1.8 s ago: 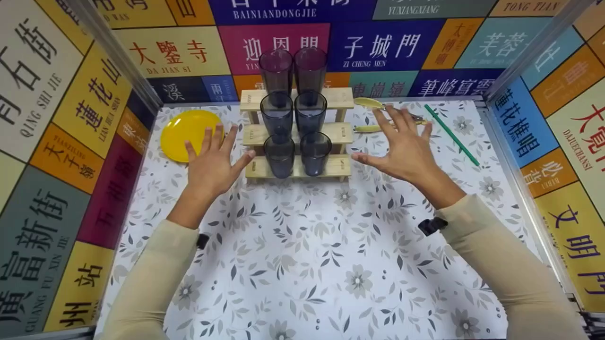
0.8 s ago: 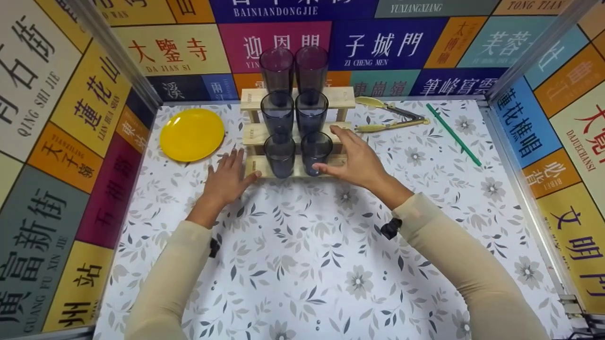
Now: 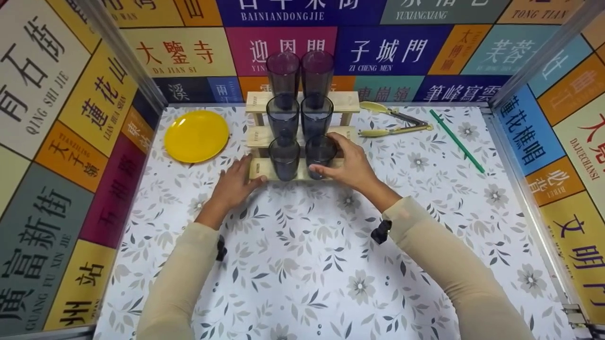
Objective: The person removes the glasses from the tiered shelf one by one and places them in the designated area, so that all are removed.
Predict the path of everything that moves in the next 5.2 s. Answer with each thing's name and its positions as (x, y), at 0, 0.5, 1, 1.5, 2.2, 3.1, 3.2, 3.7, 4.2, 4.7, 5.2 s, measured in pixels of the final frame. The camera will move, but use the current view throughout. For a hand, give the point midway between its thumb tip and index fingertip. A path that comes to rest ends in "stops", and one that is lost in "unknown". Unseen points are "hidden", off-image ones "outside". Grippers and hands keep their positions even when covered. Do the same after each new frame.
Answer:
blue-gray translucent glass: (320, 156) (319, 156) (320, 156) (320, 156) (320, 155) (331, 152) (335, 150) (360, 148) (380, 148) (390, 147) (394, 147)

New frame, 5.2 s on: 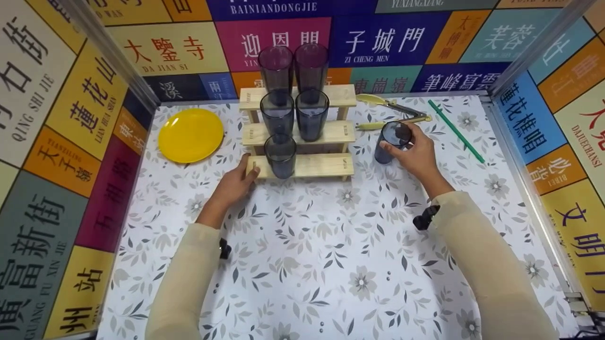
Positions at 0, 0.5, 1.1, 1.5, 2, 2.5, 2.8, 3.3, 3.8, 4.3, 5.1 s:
right hand: (395, 130) (394, 128) (394, 127) (395, 121) (381, 118) (356, 129) (345, 137) (327, 148) (311, 152) (299, 150) (283, 146)

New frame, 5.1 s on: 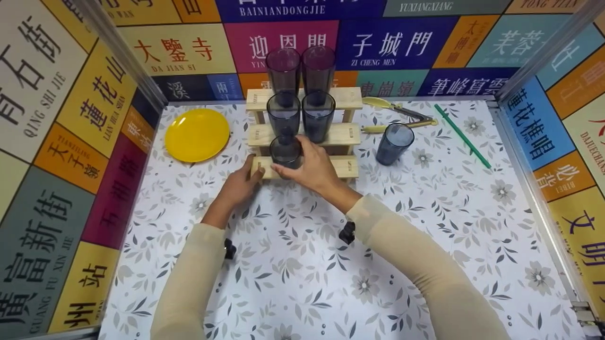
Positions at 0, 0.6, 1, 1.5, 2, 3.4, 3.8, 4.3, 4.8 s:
blue-gray translucent glass: (285, 155) (285, 154) (286, 154) (291, 153) (300, 152) (344, 154) (358, 154) (371, 156) (385, 158)
right hand: (289, 147) (287, 146) (287, 145) (291, 145) (300, 144) (346, 146) (358, 146) (374, 148) (388, 150)

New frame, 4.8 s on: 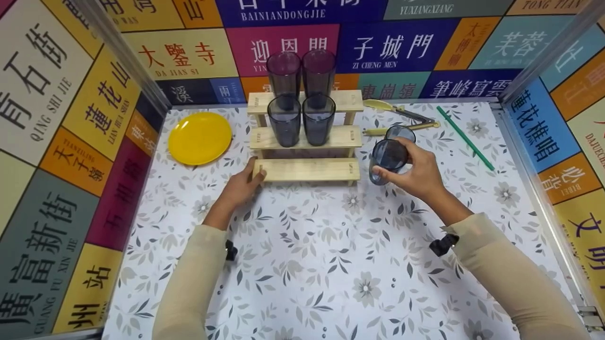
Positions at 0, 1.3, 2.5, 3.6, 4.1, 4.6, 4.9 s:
blue-gray translucent glass: (387, 161) (429, 156) (427, 147) stops
right hand: (388, 152) (432, 145) (431, 133) stops

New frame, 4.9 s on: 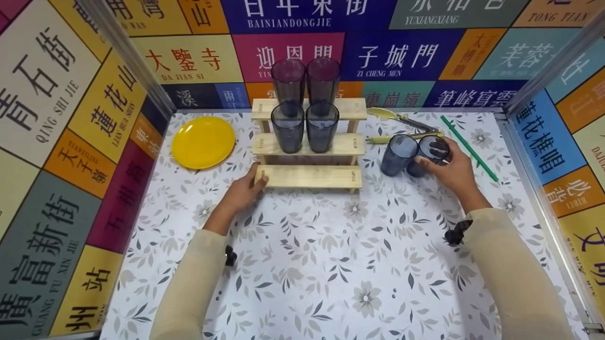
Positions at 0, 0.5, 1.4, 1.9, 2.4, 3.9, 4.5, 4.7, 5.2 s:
blue-gray translucent glass: (321, 127) (321, 127) (321, 127) (321, 127) (321, 127) (322, 126) (332, 125) (340, 125) (360, 125)
right hand: (435, 143) (436, 140) (425, 120) (391, 114) (357, 114) (322, 113) (332, 113) (340, 112) (362, 112)

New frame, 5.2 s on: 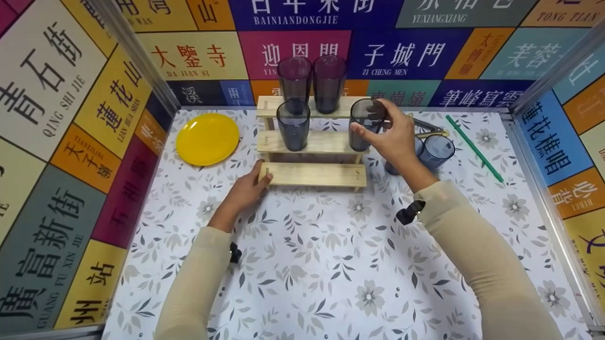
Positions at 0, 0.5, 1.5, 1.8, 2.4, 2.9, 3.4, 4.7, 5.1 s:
blue-gray translucent glass: (365, 124) (382, 124) (413, 127) (424, 128) (451, 128) (473, 127) (488, 127) (466, 156) (464, 157)
right hand: (368, 110) (385, 111) (416, 114) (429, 113) (456, 112) (479, 111) (494, 111) (471, 141) (468, 144)

